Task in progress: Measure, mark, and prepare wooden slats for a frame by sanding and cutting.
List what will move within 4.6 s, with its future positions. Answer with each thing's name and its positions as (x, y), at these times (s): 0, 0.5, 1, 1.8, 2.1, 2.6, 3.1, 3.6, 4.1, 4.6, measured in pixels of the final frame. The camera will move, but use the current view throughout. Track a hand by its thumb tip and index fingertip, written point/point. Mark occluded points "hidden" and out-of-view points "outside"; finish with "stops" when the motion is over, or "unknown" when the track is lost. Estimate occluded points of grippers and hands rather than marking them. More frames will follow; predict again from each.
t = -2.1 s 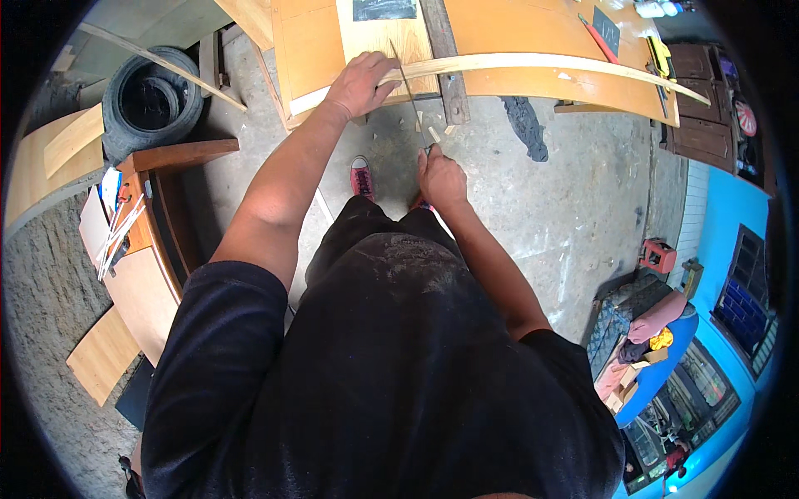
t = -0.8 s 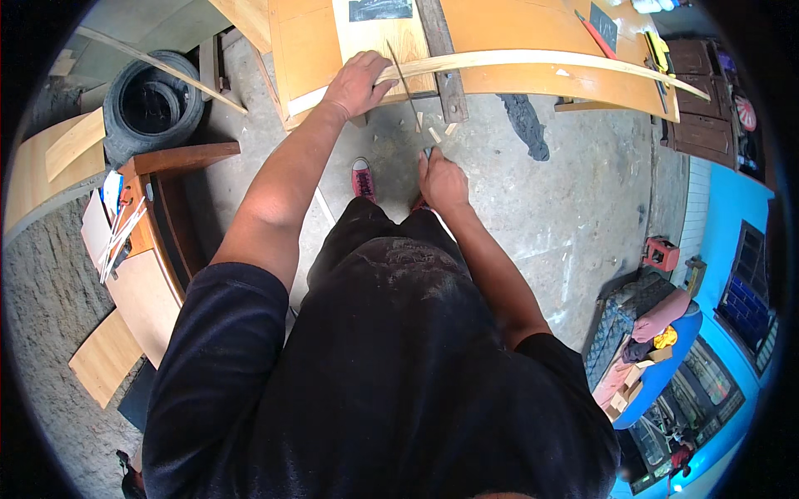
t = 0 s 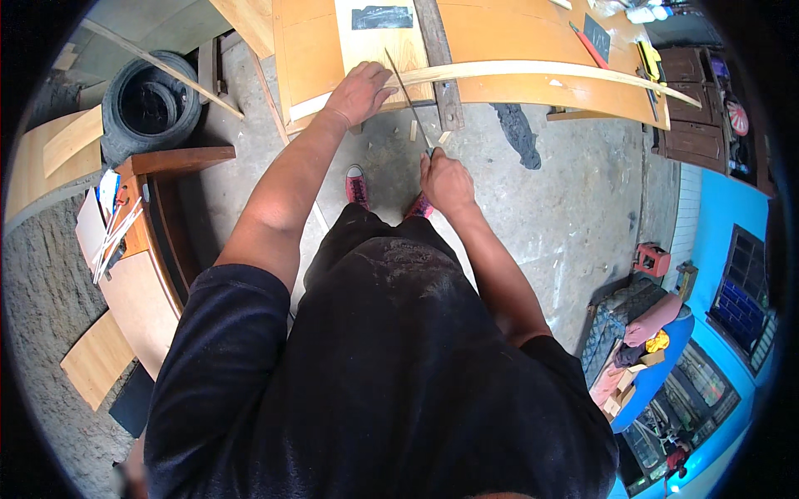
right hand: (422, 160)/(434, 169) (421, 156)/(432, 165) (427, 164)/(436, 168) (427, 168)/(436, 176) (423, 152)/(433, 161) (417, 154)/(429, 162) (422, 176)/(433, 185) (419, 163)/(430, 171) (421, 172)/(432, 182) (420, 172)/(432, 182)

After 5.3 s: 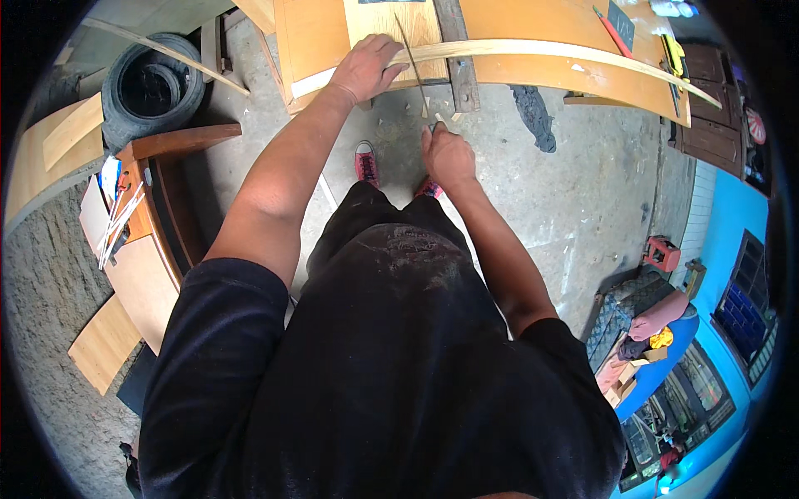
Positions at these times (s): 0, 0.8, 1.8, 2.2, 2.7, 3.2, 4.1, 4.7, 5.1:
hand saw: (417, 77) (420, 86) (421, 91) (419, 84) (425, 107) (424, 95) (420, 83) (434, 79) (476, 125)
left hand: (400, 65)/(399, 47) (399, 65)/(399, 46) (398, 64)/(396, 47) (400, 66)/(397, 48) (400, 66)/(399, 48) (399, 64)/(398, 47) (400, 66)/(398, 48) (399, 67)/(397, 47) (379, 71)/(376, 52)
right hand: (424, 132)/(438, 141) (429, 143)/(437, 150) (434, 144)/(442, 154) (433, 138)/(442, 147) (438, 163)/(442, 172) (440, 150)/(441, 161) (436, 136)/(436, 147) (446, 142)/(446, 152) (480, 183)/(471, 187)

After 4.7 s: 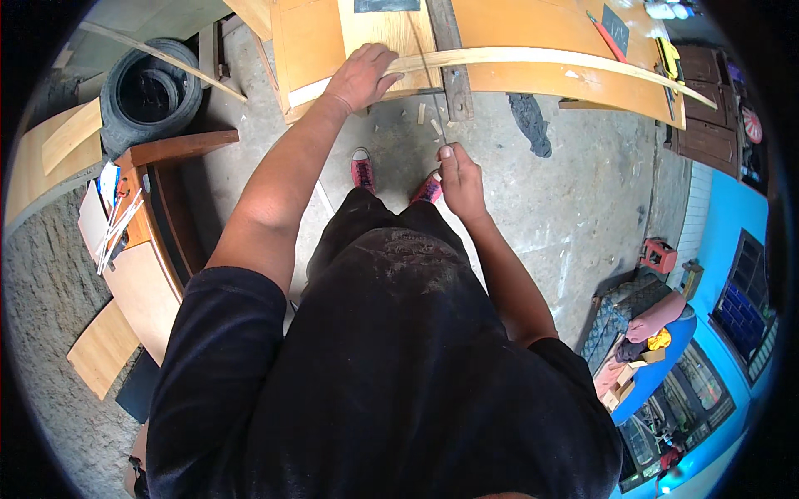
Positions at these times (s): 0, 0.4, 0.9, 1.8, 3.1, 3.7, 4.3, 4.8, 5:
hand saw: (432, 87) (472, 133) (483, 111) (405, 105) (379, 110) (373, 98) (377, 99) (403, 99) (425, 94)
long pale wooden slat: (502, 55) (510, 52) (522, 54) (486, 50) (472, 49) (473, 49) (479, 50) (490, 54) (511, 55)
left hand: (397, 74)/(395, 54) (377, 78)/(374, 59) (375, 79)/(367, 60) (337, 82)/(329, 64) (353, 81)/(350, 63) (352, 79)/(350, 60) (354, 82)/(352, 63) (376, 81)/(373, 62) (402, 76)/(398, 58)
right hand: (443, 150)/(442, 160) (477, 191)/(468, 195) (495, 173)/(490, 176) (426, 167)/(425, 173) (393, 164)/(398, 172) (387, 151)/(393, 160) (394, 150)/(399, 158) (420, 155)/(420, 163) (438, 150)/(436, 159)

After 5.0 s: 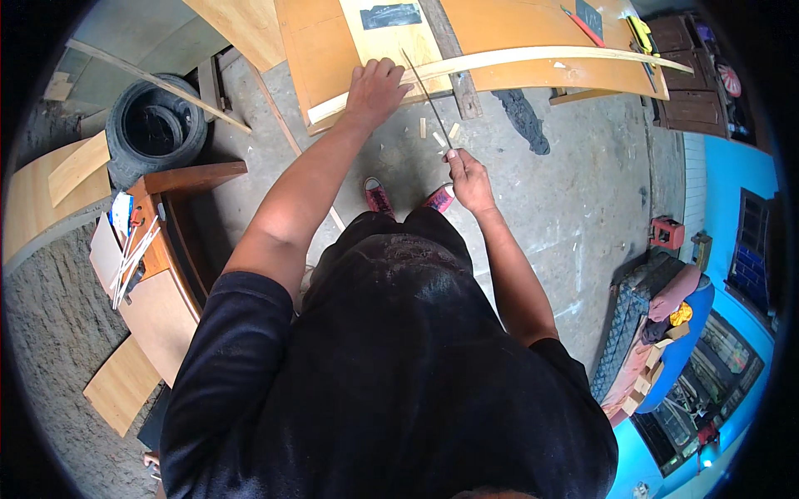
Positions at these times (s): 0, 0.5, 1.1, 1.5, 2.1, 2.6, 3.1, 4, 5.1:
hand saw: (431, 102) (444, 101) (455, 96) (450, 99) (457, 96) (472, 107) (471, 103) (475, 91) (472, 86)
long pale wooden slat: (502, 56) (515, 57) (515, 55) (515, 56) (514, 49) (533, 49) (553, 48) (524, 49) (521, 49)
left hand: (408, 87)/(402, 71) (420, 86)/(416, 69) (429, 80)/(424, 63) (427, 83)/(420, 66) (432, 68)/(426, 53) (450, 67)/(447, 52) stops
right hand: (450, 152)/(449, 162) (466, 148)/(463, 159) (479, 140)/(477, 151) (472, 148)/(472, 156) (477, 136)/(479, 145) (491, 139)/(487, 140) (484, 133)/(481, 141) (496, 133)/(494, 145) (492, 128)/(492, 139)

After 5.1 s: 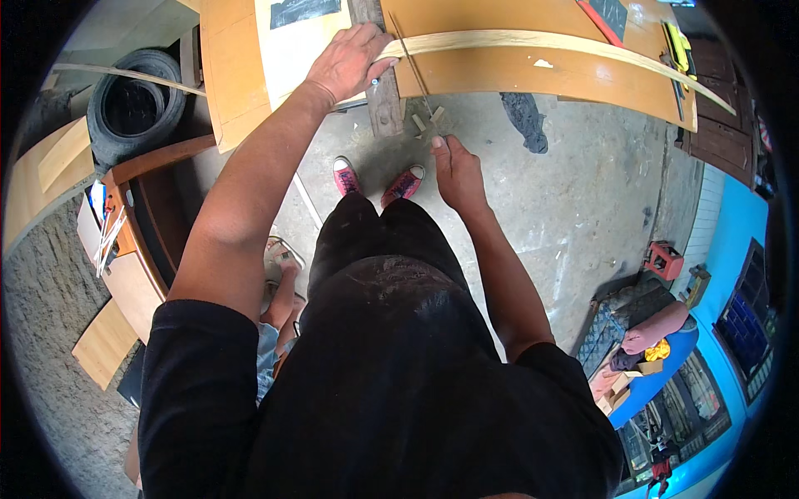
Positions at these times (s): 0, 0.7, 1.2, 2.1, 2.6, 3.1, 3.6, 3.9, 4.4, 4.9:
hand saw: (419, 84) (414, 69) (423, 100) (415, 72) (411, 62) (422, 94) (422, 104) (416, 78) (414, 70) (416, 68)
right hand: (435, 139)/(439, 149) (429, 122)/(437, 133) (434, 155)/(438, 163) (429, 131)/(435, 139) (424, 120)/(431, 128) (441, 155)/(440, 165) (439, 164)/(439, 171) (432, 145)/(434, 153) (431, 135)/(432, 141) (431, 135)/(434, 143)

